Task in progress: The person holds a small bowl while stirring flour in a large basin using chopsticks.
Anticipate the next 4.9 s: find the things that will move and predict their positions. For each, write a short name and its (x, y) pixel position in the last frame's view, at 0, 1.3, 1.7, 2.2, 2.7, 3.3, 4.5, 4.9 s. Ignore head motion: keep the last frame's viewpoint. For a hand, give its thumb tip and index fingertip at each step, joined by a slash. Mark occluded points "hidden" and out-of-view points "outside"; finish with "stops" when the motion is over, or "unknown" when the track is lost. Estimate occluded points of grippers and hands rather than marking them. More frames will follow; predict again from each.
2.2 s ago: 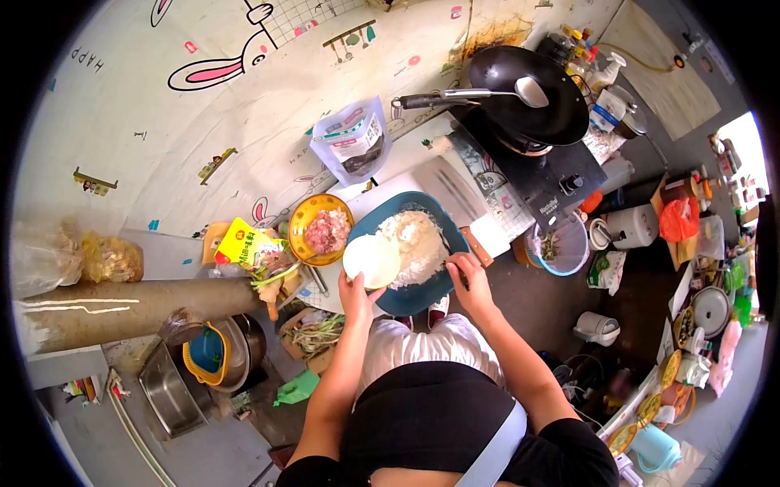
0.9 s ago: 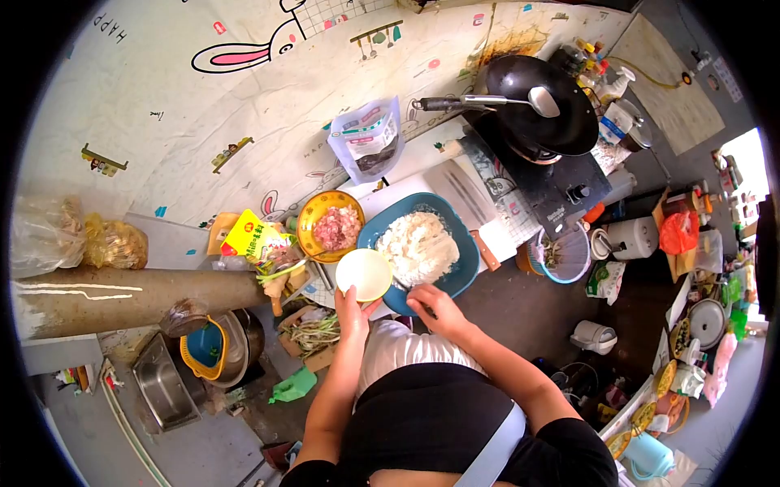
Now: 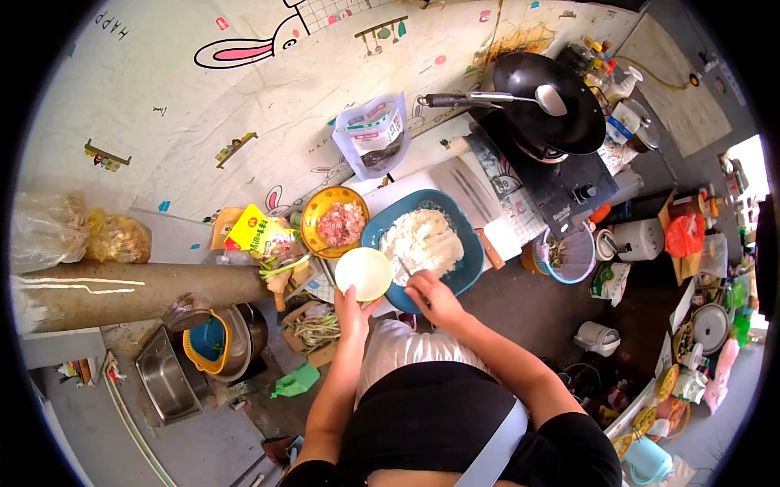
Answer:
pair of dark chopsticks: (414, 284) (429, 275) (423, 277) (423, 279) (420, 278) (439, 265) (426, 274) (461, 260)
right hand: (408, 293)/(409, 286) (429, 283)/(428, 280) (419, 288)/(420, 283) (418, 291)/(418, 286) (416, 292)/(417, 287) (434, 278)/(434, 273) (425, 284)/(423, 280) (460, 261)/(460, 260)

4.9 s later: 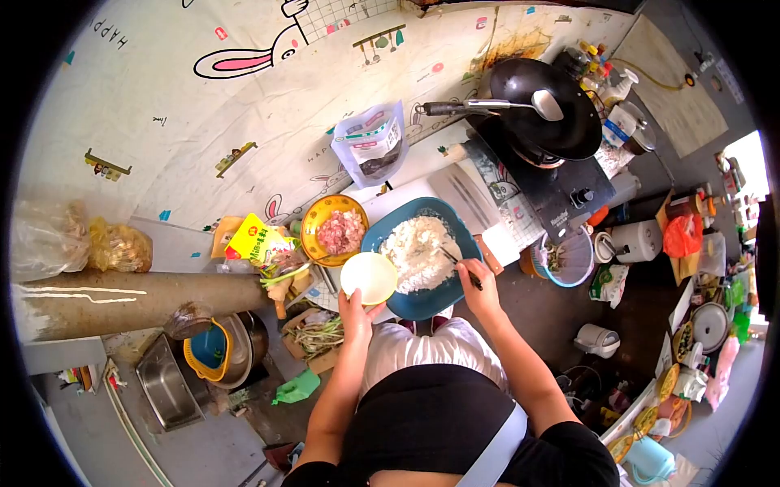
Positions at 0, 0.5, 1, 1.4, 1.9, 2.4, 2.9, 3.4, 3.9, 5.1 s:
small pale yellow bowl: (368, 278) (373, 278) (369, 279) (370, 279) (371, 279) (373, 279) (378, 277) (387, 271) (403, 263) (389, 266)
pair of dark chopsticks: (459, 267) (436, 281) (423, 284) (443, 265) (424, 284) (441, 277) (458, 266) (452, 273) (474, 270) (467, 265)
left hand: (357, 286)/(352, 278) (361, 286)/(358, 278) (357, 288)/(353, 280) (358, 288)/(353, 279) (359, 286)/(356, 280) (361, 288)/(355, 281) (367, 284)/(360, 276) (379, 277)/(363, 270) (401, 270)/(377, 254) (378, 272)/(371, 264)
right hand: (459, 268)/(459, 267) (435, 286)/(434, 285) (419, 294)/(420, 290) (442, 268)/(443, 267) (422, 286)/(422, 285) (437, 288)/(437, 283) (453, 277)/(453, 272) (450, 280)/(450, 277) (473, 272)/(472, 272) (463, 275)/(464, 271)

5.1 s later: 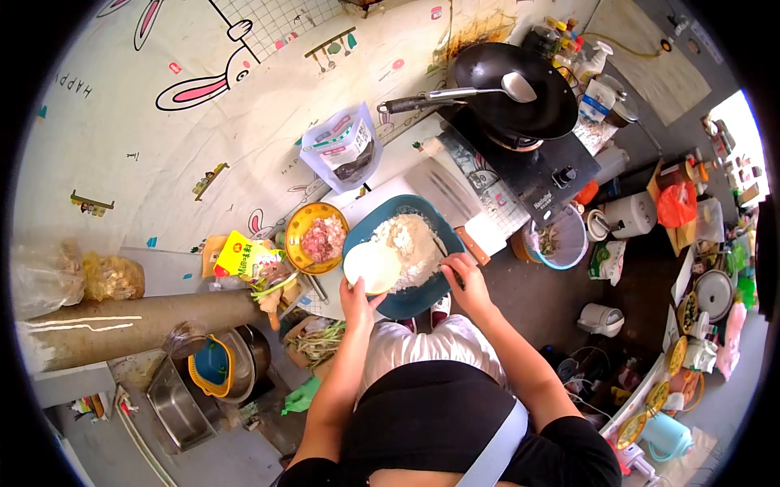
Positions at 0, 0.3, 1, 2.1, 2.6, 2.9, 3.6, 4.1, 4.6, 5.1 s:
small pale yellow bowl: (372, 268) (364, 274) (352, 282) stops
pair of dark chopsticks: (447, 259) (430, 276) (398, 293) (436, 263) (401, 286) (439, 260) (425, 272) (427, 262) (414, 275) (426, 259)
left hand: (361, 274)/(354, 267) (352, 282)/(347, 276) (338, 291)/(337, 284) stops
right hand: (444, 269)/(445, 266) (426, 287)/(427, 283) (396, 303)/(397, 300) (434, 271)/(434, 268) (400, 297)/(401, 293) (439, 262)/(440, 262) (425, 278)/(426, 276) (427, 258)/(425, 266) (416, 275)/(418, 277) (425, 258)/(426, 262)

